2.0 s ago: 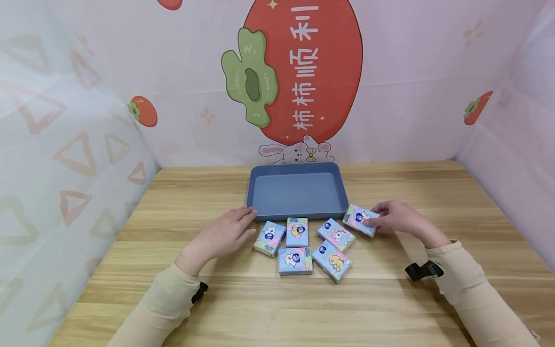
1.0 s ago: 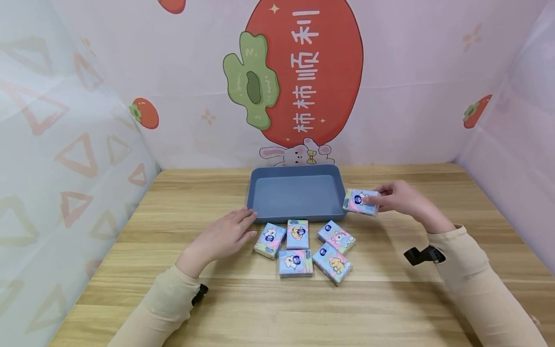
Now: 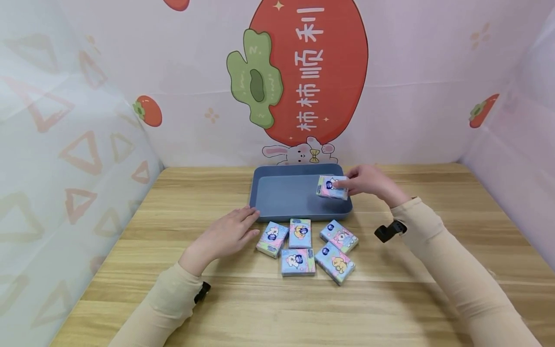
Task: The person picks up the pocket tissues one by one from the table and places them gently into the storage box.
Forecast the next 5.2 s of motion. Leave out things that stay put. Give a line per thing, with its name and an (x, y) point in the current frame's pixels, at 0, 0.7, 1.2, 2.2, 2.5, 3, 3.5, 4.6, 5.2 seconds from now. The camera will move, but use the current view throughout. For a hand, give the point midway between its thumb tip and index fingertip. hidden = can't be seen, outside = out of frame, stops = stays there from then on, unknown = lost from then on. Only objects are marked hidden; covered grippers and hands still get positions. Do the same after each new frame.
blue pocket tissue pack: (333, 187) (312, 182) (302, 177) (281, 178) (277, 178) (272, 178) (270, 180) stops
right hand: (336, 186) (313, 180) (304, 176) (282, 174) (279, 172) (275, 174) stops

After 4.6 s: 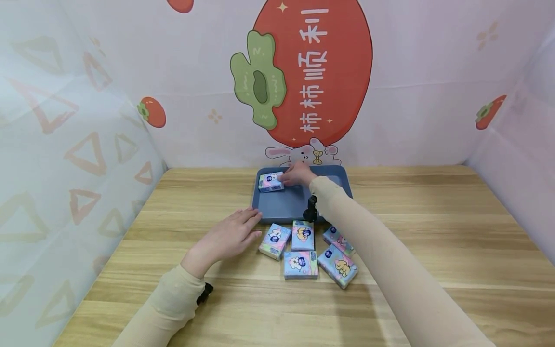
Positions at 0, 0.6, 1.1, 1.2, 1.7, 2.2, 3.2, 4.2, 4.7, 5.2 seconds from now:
right hand: (277, 177) (277, 178) (277, 178) (277, 178) (278, 179) (277, 180) (278, 175) (287, 178) (298, 188) (310, 199)

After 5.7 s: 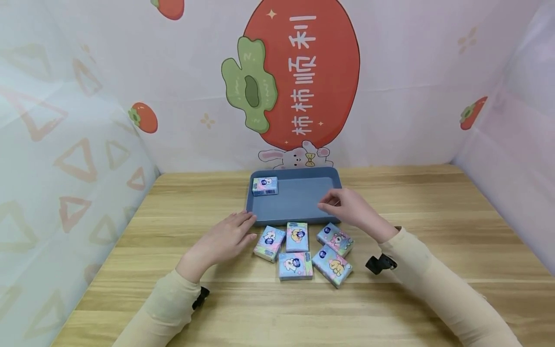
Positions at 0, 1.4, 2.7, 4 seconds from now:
right hand: (316, 208) (336, 238) stops

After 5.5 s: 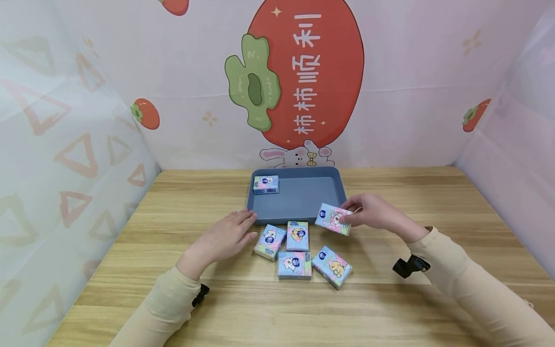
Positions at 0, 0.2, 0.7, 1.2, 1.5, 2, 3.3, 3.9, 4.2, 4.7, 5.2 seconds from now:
blue pocket tissue pack: (334, 219) (332, 216) (325, 204) (319, 195) (315, 191) (308, 185) (299, 179) (295, 180) (294, 180) stops
right hand: (338, 218) (336, 213) (328, 201) (321, 192) (317, 188) (310, 182) (300, 174) (296, 173) stops

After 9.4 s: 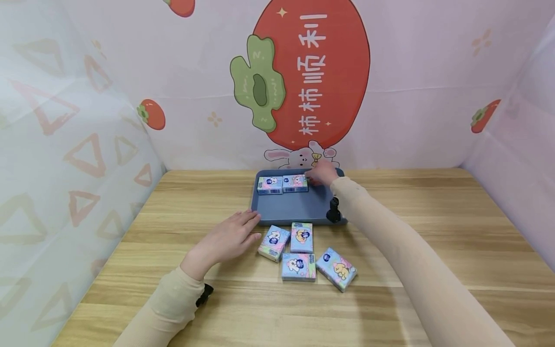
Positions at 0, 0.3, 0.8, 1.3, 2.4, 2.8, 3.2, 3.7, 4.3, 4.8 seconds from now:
right hand: (304, 176) (304, 177) (304, 177) (306, 180) (317, 204) (322, 216) (327, 230) (334, 247) (339, 263) (337, 268)

